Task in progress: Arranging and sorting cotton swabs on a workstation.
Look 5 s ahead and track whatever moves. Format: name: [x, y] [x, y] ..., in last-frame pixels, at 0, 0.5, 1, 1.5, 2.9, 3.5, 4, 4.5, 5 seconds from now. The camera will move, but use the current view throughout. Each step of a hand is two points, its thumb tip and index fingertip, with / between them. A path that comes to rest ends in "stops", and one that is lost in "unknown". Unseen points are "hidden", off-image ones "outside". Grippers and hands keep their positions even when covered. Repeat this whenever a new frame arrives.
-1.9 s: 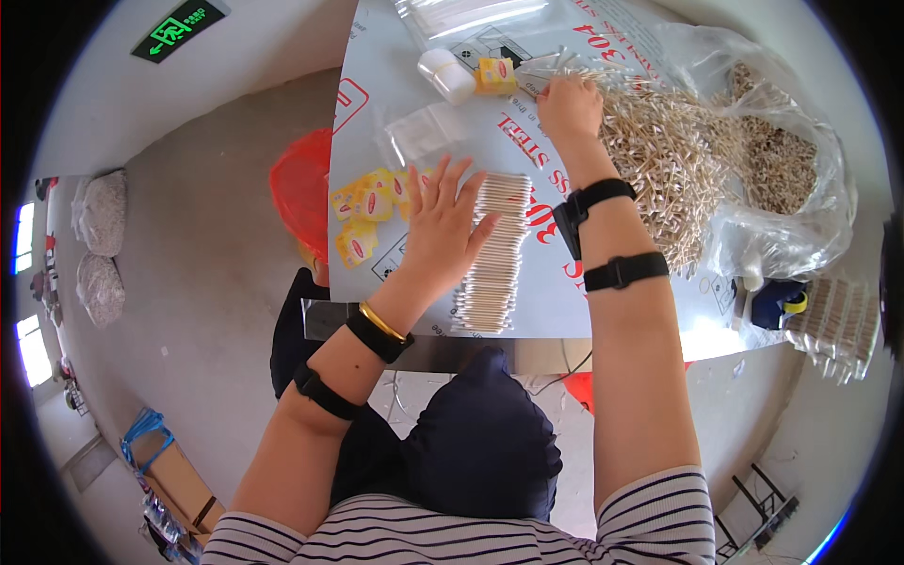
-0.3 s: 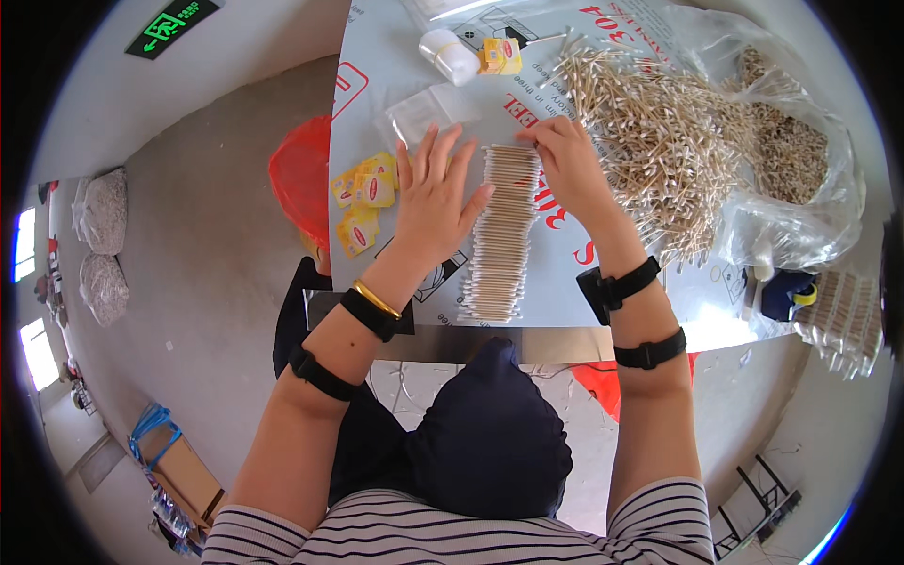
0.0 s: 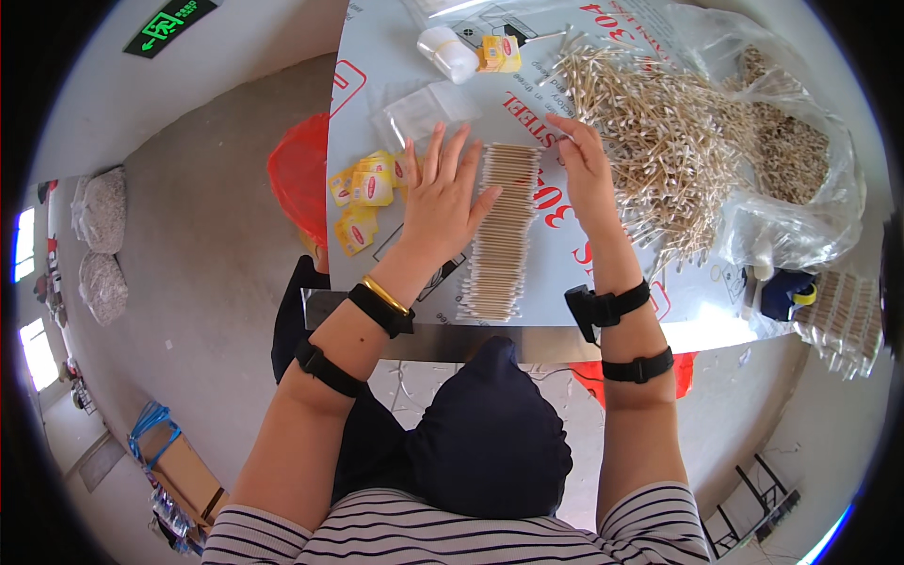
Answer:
small bunch of cotton swabs: hidden hidden hidden [516, 127] [528, 121] [526, 126] [547, 135] [528, 134] [528, 134]
left hand: [497, 188]/[476, 143] [507, 186]/[483, 137] [524, 188]/[507, 137] [515, 188]/[497, 137] [504, 136]/[510, 128] [484, 129]/[485, 122] [539, 138]/[543, 110] [476, 104]/[475, 96] [503, 121]/[502, 121]
right hand: [562, 141]/[543, 122] [585, 139]/[561, 116] [577, 110]/[586, 103] [539, 130]/[540, 126] [560, 142]/[563, 137] [567, 179]/[575, 179] [670, 388]/[668, 389] [620, 396]/[624, 402] [571, 147]/[575, 150]

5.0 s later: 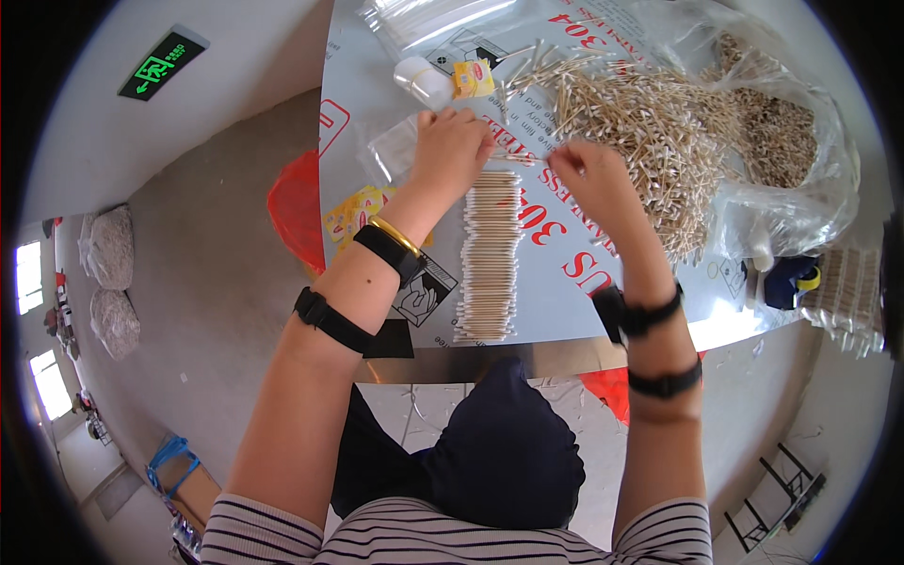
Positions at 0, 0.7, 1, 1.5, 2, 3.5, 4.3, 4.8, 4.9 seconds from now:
wooden cotton swab: hidden hidden hidden hidden hidden hidden [450, 174] [377, 433] [357, 501]
wooden cotton swab: hidden [507, 129] [490, 156] [503, 225] [508, 244] hidden hidden hidden hidden
left hand: [484, 145]/[484, 145] [468, 146]/[478, 127] [472, 159]/[469, 142] [478, 233]/[476, 228] [475, 243]/[473, 263] [432, 170]/[443, 151] [458, 182]/[466, 183] [399, 439]/[395, 448] [376, 504]/[368, 517]
right hand: [551, 164]/[556, 166] [520, 132]/[524, 127] [506, 158]/[508, 154] [533, 233]/[535, 221] [540, 246]/[546, 236] [535, 150]/[534, 143] [485, 195]/[490, 186] [406, 534]/[354, 547] outside

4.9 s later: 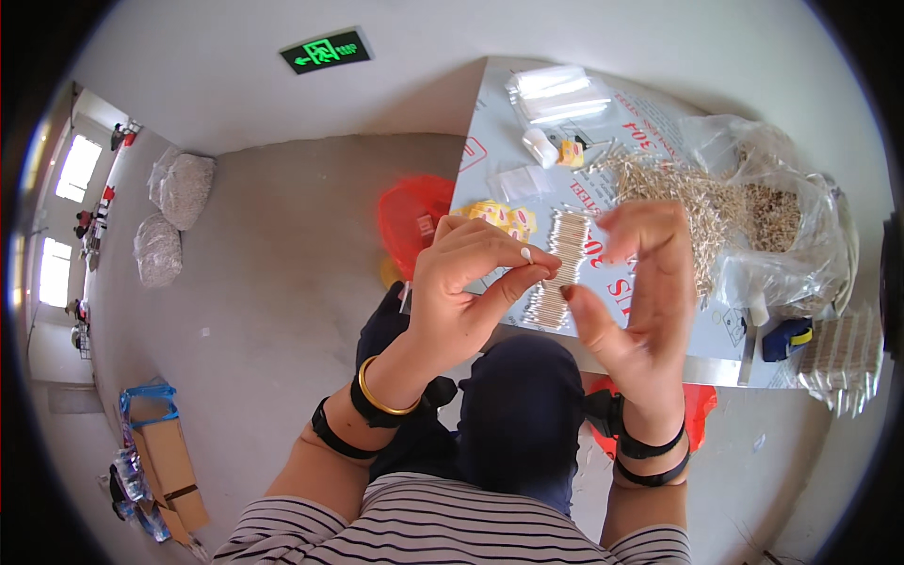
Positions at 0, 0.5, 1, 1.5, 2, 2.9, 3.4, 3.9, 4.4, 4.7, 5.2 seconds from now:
wooden cotton swab: [531, 260] [470, 426] outside outside outside outside [444, 542] outside [472, 528] [452, 539] [472, 557]
left hand: [537, 270]/[531, 274] [496, 435]/[496, 441] [454, 544]/[441, 563] [432, 560]/outside outside [422, 559]/outside [441, 537]/[444, 548] [468, 541]/[471, 555] [458, 519]/[463, 532] [453, 538]/[443, 538] [465, 523]/[475, 534]
right hand: [563, 308]/[589, 224] [473, 530]/[495, 514] outside outside outside outside outside outside outside [585, 517]/[590, 525] outside

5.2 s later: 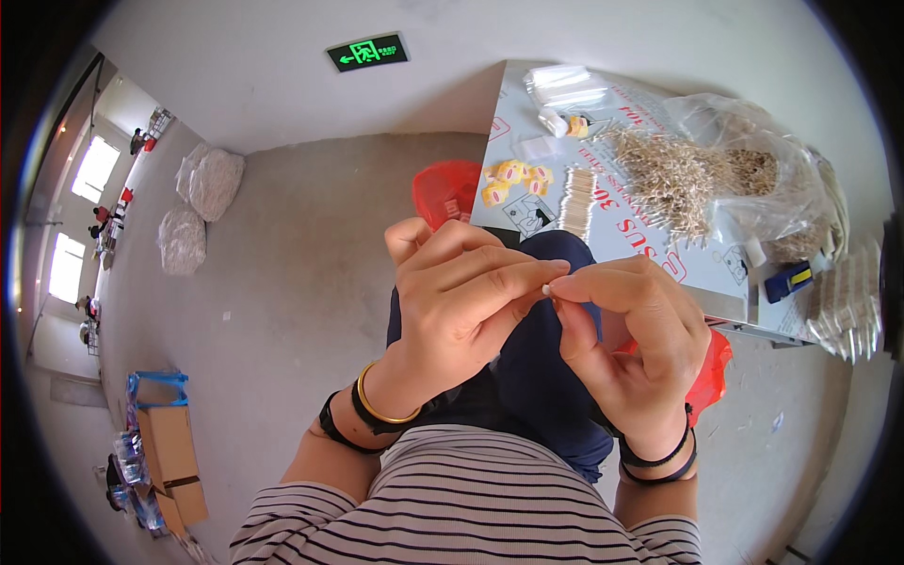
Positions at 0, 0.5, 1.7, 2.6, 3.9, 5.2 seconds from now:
wooden cotton swab: [545, 290] [544, 287] [549, 312] [546, 306] [553, 296] [561, 296]
left hand: [530, 289]/[545, 269] [514, 285]/[545, 261] [525, 296]/[546, 282] [529, 296]/[550, 276] [563, 305]/[563, 295] [573, 301]/[574, 297]
right hand: [559, 305]/[568, 288] [557, 301]/[568, 291] [559, 330]/[575, 313] [604, 386]/[637, 372] [615, 328]/[629, 321] [594, 327]/[601, 303]

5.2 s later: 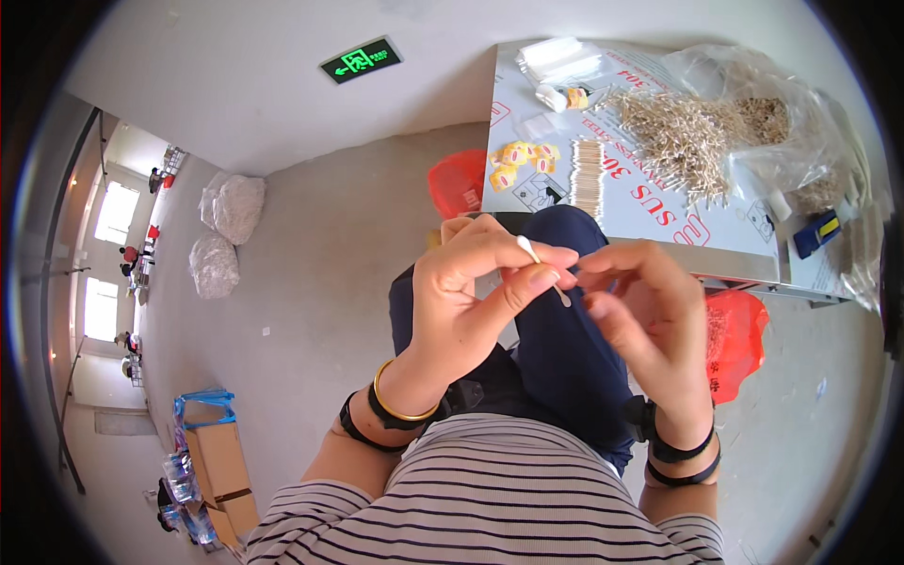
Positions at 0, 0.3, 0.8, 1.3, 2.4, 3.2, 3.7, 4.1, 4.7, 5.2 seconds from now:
wooden cotton swab: [544, 270] [545, 257] [553, 255] [614, 260] hidden hidden hidden hidden hidden hidden
left hand: [556, 273]/[558, 269] [537, 248]/[547, 249] [560, 257]/[561, 255] [599, 270]/[596, 265] [550, 170]/[552, 162] [578, 164]/[570, 140] [576, 155]/[577, 135] [576, 145]/[580, 130] [572, 142]/[582, 139] [567, 146]/[578, 134]
right hand: [585, 299]/[590, 273] [561, 314]/[561, 282] [591, 268]/[593, 261] [650, 246]/[634, 245] [681, 312]/[687, 311] [618, 156]/[613, 147] [612, 150]/[604, 142] [607, 148]/[604, 142] [611, 138]/[608, 134] [605, 109]/[599, 105]

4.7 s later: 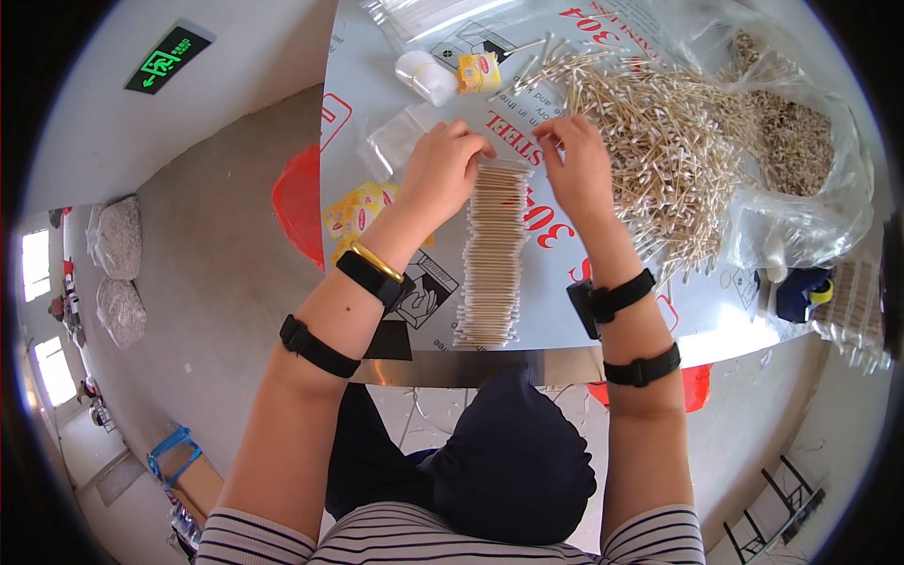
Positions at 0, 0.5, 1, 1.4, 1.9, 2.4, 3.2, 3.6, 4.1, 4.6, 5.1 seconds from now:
wooden cotton swab: hidden hidden hidden hidden hidden hidden [499, 134] [495, 162] [498, 222] [504, 228] [506, 225]
wooden cotton swab: hidden hidden hidden hidden hidden hidden hidden [516, 163] [551, 216] [562, 229] [556, 223]
left hand: [469, 156]/[488, 149] [458, 175]/[481, 147] [454, 175]/[470, 141] [434, 198]/[453, 163] [447, 192]/[474, 155] [439, 160]/[455, 134] [470, 161]/[469, 143] [484, 175]/[476, 170] [502, 231]/[493, 223] [503, 232]/[503, 229] [492, 233]/[498, 226]
right hand: [544, 143]/[538, 136] [533, 79]/[522, 71] [502, 130]/[502, 126] [530, 125]/[516, 114] [521, 120]/[519, 112] [521, 144]/[518, 138] [516, 140]/[514, 135] [517, 169]/[513, 163] [529, 223]/[526, 218] [546, 232]/[542, 221] [561, 228]/[550, 214]

